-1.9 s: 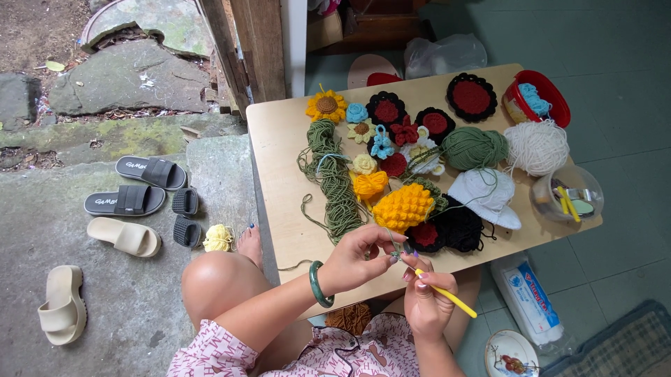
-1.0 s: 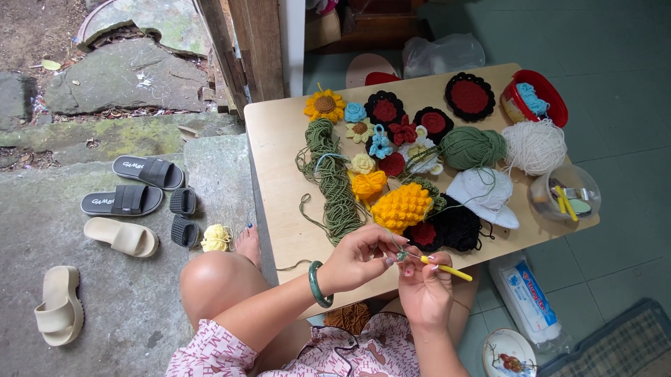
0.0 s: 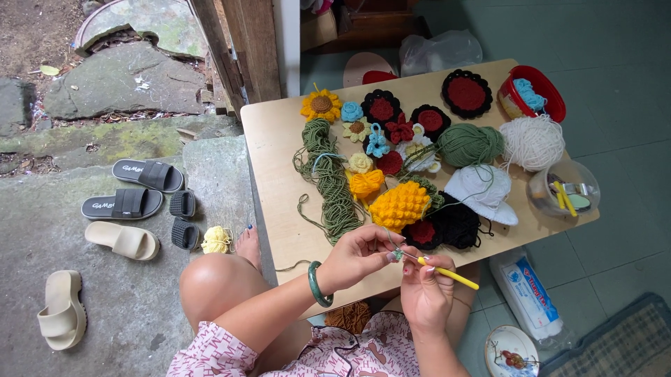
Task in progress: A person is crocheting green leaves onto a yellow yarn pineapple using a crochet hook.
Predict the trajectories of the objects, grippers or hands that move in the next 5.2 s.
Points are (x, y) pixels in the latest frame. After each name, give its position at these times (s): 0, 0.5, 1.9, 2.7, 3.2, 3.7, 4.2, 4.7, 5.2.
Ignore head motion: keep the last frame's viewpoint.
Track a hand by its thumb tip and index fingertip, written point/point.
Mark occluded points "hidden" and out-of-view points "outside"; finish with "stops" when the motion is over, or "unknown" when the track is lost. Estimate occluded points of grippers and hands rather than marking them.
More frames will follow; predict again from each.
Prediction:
yellow-handled crochet hook: (446, 272) (445, 276) (447, 281) (445, 288) (441, 298) (442, 299) (433, 302) (420, 312) (424, 309)
right hand: (428, 269)/(427, 262) (424, 272)/(426, 263) (426, 277)/(429, 271) (420, 280)/(424, 274) (413, 283)/(419, 282) (413, 282)/(419, 282) (406, 281)/(410, 282) (396, 279)/(400, 288) (400, 279)/(404, 286)

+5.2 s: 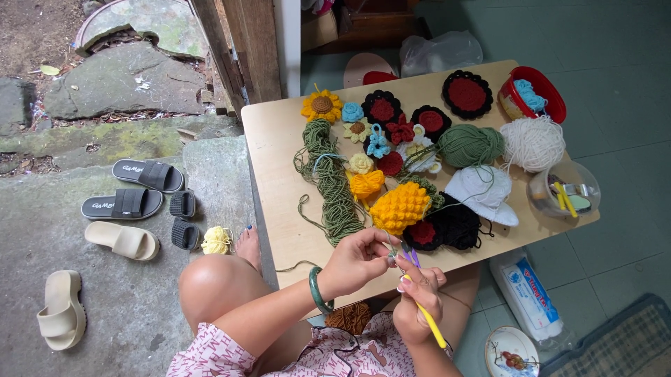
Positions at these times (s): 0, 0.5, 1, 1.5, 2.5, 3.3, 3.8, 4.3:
yellow-handled crochet hook: (424, 310) (419, 315) (419, 312) (416, 310) (433, 296) (426, 302) (418, 303) (421, 301)
left hand: (388, 262)/(395, 243) (390, 263)/(396, 245) (381, 264)/(396, 251) (388, 261)/(394, 237) (392, 263)/(399, 238) (393, 263)/(396, 230) (393, 263)/(391, 224) (391, 262)/(389, 224)
right hand: (400, 280)/(404, 287) (401, 283)/(401, 290) (396, 282)/(400, 288) (396, 279)/(398, 285) (404, 275)/(408, 270) (400, 277)/(406, 274) (398, 274)/(402, 273) (398, 278)/(398, 278)

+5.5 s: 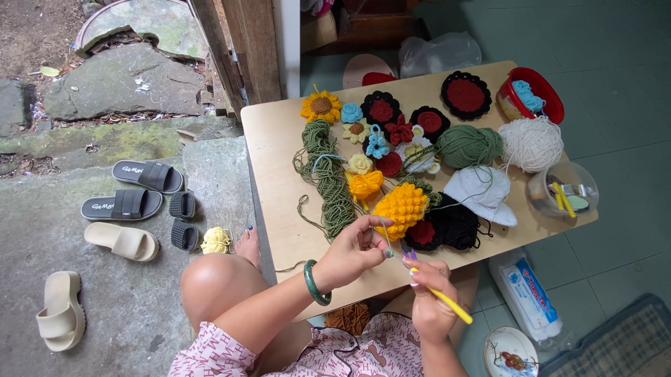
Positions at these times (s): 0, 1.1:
left hand: (381, 255)/(391, 224) (389, 266)/(401, 230)

